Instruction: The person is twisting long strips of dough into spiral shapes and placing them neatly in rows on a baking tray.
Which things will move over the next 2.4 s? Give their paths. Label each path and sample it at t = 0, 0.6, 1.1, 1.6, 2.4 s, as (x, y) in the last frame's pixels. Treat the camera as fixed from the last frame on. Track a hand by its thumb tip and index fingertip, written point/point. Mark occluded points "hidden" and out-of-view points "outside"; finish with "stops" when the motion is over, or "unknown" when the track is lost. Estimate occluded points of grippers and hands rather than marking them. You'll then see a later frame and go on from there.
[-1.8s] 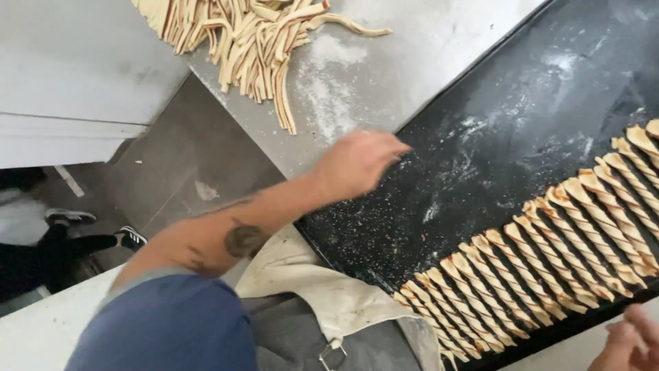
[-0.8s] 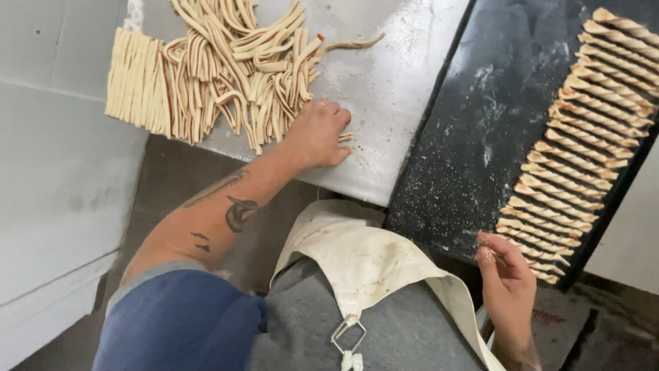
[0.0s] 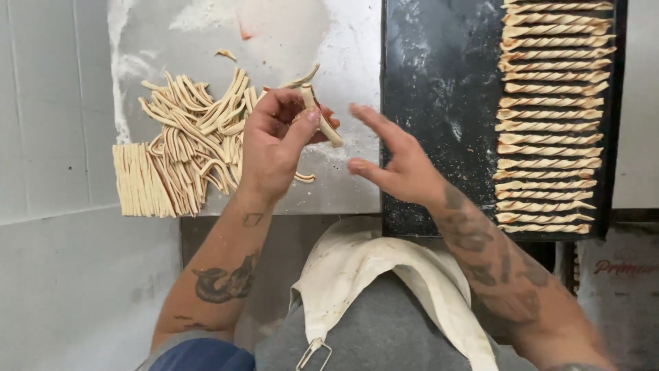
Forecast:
filled dough strip: (321, 117) (429, 203) (538, 226) (553, 227) (589, 171)
left hand: (316, 111)/(313, 100) (389, 196)/(405, 199) (452, 235)/(468, 246) (452, 220)/(462, 213) (501, 181)/(500, 177)
right hand: (346, 165)/(353, 110) (466, 206)/(469, 180) (557, 211)/(543, 189) (634, 214)/(572, 194) (625, 166)/(614, 133)

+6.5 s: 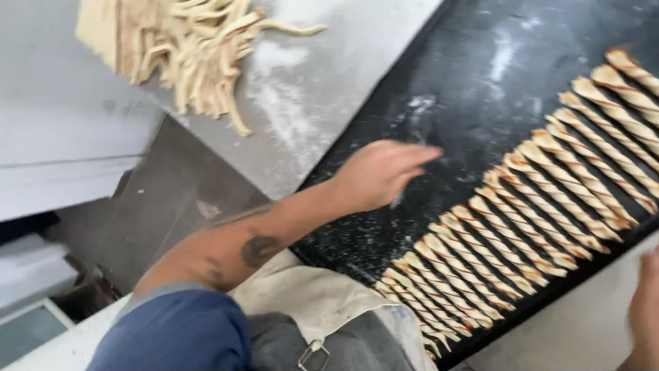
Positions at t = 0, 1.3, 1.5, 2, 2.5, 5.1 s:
filled dough strip: (232, 108) (203, 177) (241, 214) (266, 237) (282, 274) hidden
left hand: (420, 173)/(438, 154) (93, 96)/(141, 154) (227, 186)/(252, 205) (228, 232)/(245, 251) (249, 243)/(270, 244) unknown
right hand: (651, 249)/(642, 243) (217, 225)/(225, 206) (208, 254)/(199, 240) (248, 261)/(233, 259) (263, 331)/(271, 297) unknown

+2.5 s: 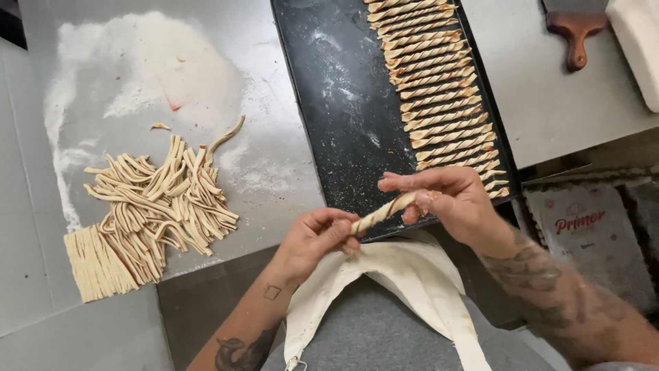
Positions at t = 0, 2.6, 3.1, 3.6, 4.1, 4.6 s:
filled dough strip: (385, 211) hidden outside stops
filled dough strip: hidden hidden hidden (196, 161) (197, 160) (169, 169)

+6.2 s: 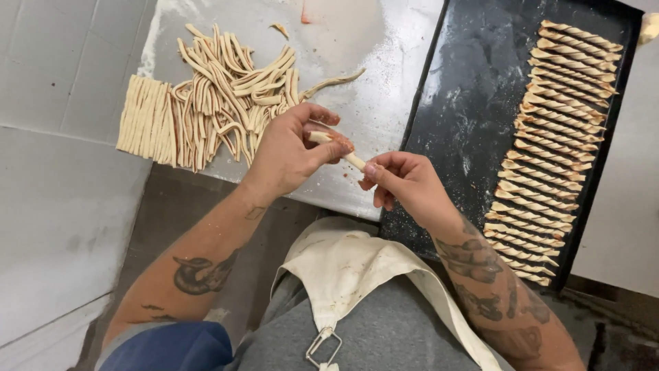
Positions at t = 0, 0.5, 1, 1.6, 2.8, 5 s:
filled dough strip: (348, 155) (372, 206) (456, 217) (499, 247) (630, 101) hidden
left hand: (348, 153)/(337, 121) (327, 171)/(366, 181) (422, 226)/(436, 246) (427, 229)/(433, 223) (555, 103)/(544, 100) (307, 93)/(320, 73)
right hand: (367, 166)/(363, 170) (440, 220)/(419, 198) (500, 235)/(510, 176) (560, 249)/(549, 238) (646, 119)/(654, 108) (586, 130)/(581, 117)

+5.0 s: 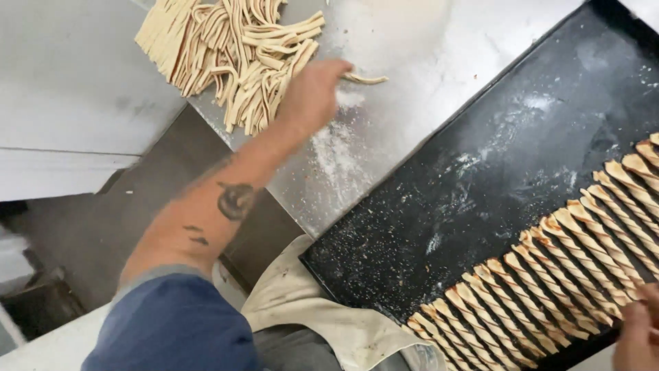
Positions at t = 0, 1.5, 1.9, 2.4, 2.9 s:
filled dough strip: (299, 62) (237, 107) (265, 142) (264, 215) (285, 267)
left hand: (324, 83)/(352, 68) (240, 90)/(252, 74) (261, 143)/(267, 112) (269, 190)/(277, 205) (260, 239)/(277, 243)
right hand: (632, 306)/(640, 288) (263, 157)/(305, 118) (295, 180)/(302, 171) (254, 227)/(266, 209) (294, 292)/(288, 271)

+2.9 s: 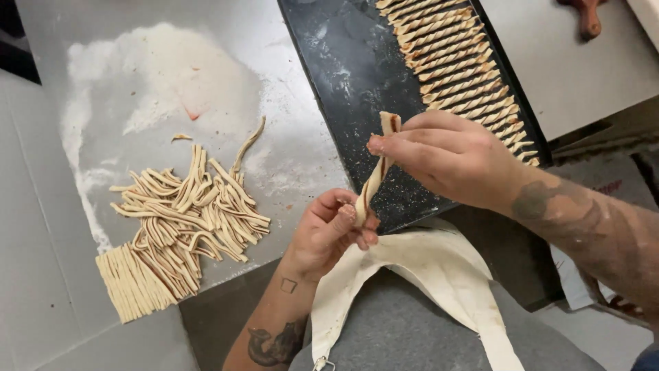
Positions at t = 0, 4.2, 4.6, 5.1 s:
filled dough strip: (231, 182) (231, 182) (231, 182) (218, 179)
left hand: (351, 214)/(359, 205) (370, 83)/(368, 70) (203, 177)/(196, 167) (209, 166)/(206, 166)

